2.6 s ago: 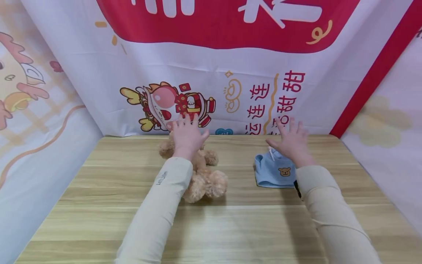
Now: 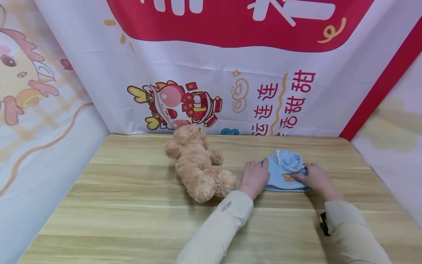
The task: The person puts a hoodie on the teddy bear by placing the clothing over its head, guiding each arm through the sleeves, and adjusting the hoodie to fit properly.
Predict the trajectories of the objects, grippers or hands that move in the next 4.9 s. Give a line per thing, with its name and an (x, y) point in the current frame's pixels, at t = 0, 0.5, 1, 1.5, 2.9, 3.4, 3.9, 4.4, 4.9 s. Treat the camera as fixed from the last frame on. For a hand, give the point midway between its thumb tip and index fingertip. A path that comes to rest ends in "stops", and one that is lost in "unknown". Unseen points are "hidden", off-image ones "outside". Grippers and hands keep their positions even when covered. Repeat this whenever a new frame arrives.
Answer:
small light blue hoodie: (286, 172) (281, 177) (280, 178) (277, 173) (263, 150) (243, 143) (222, 145) (201, 149) (196, 149)
left hand: (265, 166) (262, 171) (259, 166) (256, 162) (242, 136) (222, 126) (201, 127) (177, 133) (169, 139)
right hand: (293, 170) (287, 171) (287, 175) (284, 164) (273, 139) (254, 132) (235, 134) (218, 137) (211, 144)

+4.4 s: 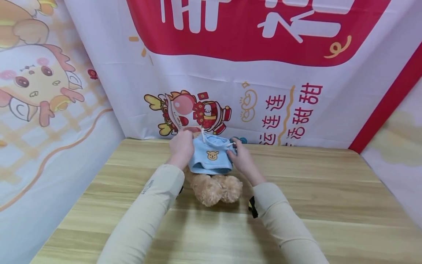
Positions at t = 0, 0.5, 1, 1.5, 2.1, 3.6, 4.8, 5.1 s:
tan plush teddy bear: (210, 176) (210, 176) (208, 176) (209, 177) (218, 179) (239, 182) (246, 182) (250, 183)
small light blue hoodie: (211, 154) (206, 154) (206, 156) (207, 156) (217, 159) (237, 161) (244, 162) (248, 162)
left hand: (189, 138) (181, 144) (183, 147) (185, 153) (196, 155) (215, 161) (219, 153) (230, 160)
right hand: (227, 144) (220, 150) (219, 156) (220, 159) (229, 159) (250, 164) (261, 157) (262, 160)

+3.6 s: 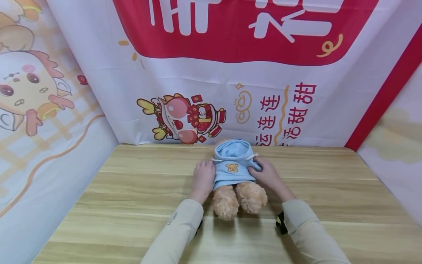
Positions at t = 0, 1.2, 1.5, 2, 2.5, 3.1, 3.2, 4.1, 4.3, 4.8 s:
tan plush teddy bear: (235, 185) (242, 185) (246, 186) (243, 185) (241, 180) stops
small light blue hoodie: (233, 164) (240, 164) (244, 164) (241, 163) (240, 163) (242, 157) (242, 155) (243, 136) (243, 133) (242, 142)
left hand: (211, 164) (215, 156) (226, 162) (230, 172) (227, 169) unknown
right hand: (246, 166) (257, 159) (258, 161) (251, 174) (255, 158) (253, 152) (253, 150) (254, 129) (254, 127) (253, 139)

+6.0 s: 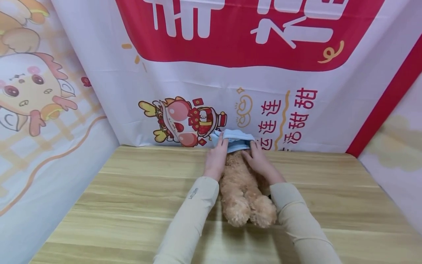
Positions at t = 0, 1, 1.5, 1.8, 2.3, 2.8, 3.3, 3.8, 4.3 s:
tan plush teddy bear: (240, 183) (231, 193) (229, 193) (226, 195) stops
small light blue hoodie: (236, 140) (232, 145) (230, 148) (229, 149) (233, 153) (229, 154) (229, 142) (230, 150) (227, 152)
left hand: (220, 143) (216, 146) (213, 149) (212, 152) (216, 155) (215, 160) (213, 150) (214, 155) (215, 156)
right hand: (242, 144) (243, 145) (242, 151) (240, 149) (244, 155) (243, 161) (240, 146) (242, 153) (240, 159)

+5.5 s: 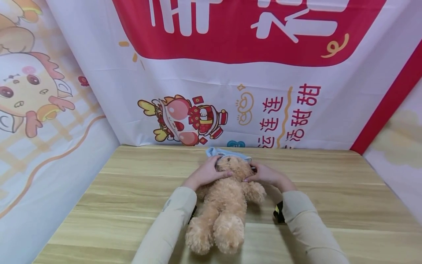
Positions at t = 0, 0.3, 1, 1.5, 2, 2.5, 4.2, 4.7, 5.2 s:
right hand: (239, 172) (239, 174) (243, 173) (239, 171) (245, 174) (244, 162) unknown

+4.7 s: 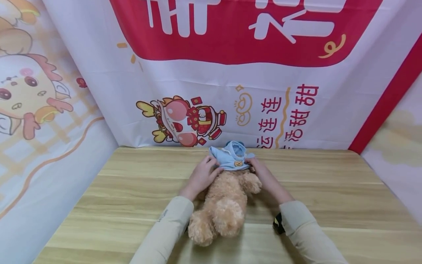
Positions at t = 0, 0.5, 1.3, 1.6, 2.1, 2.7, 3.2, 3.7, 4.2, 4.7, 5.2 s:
left hand: (218, 168) (218, 168) (218, 167) (218, 168) (219, 168) (221, 169) (216, 174) (215, 173) (226, 163) stops
right hand: (242, 162) (244, 170) (234, 154) (233, 157) (233, 155) (237, 163) (238, 162) (235, 162) (235, 175) (238, 178) (236, 182)

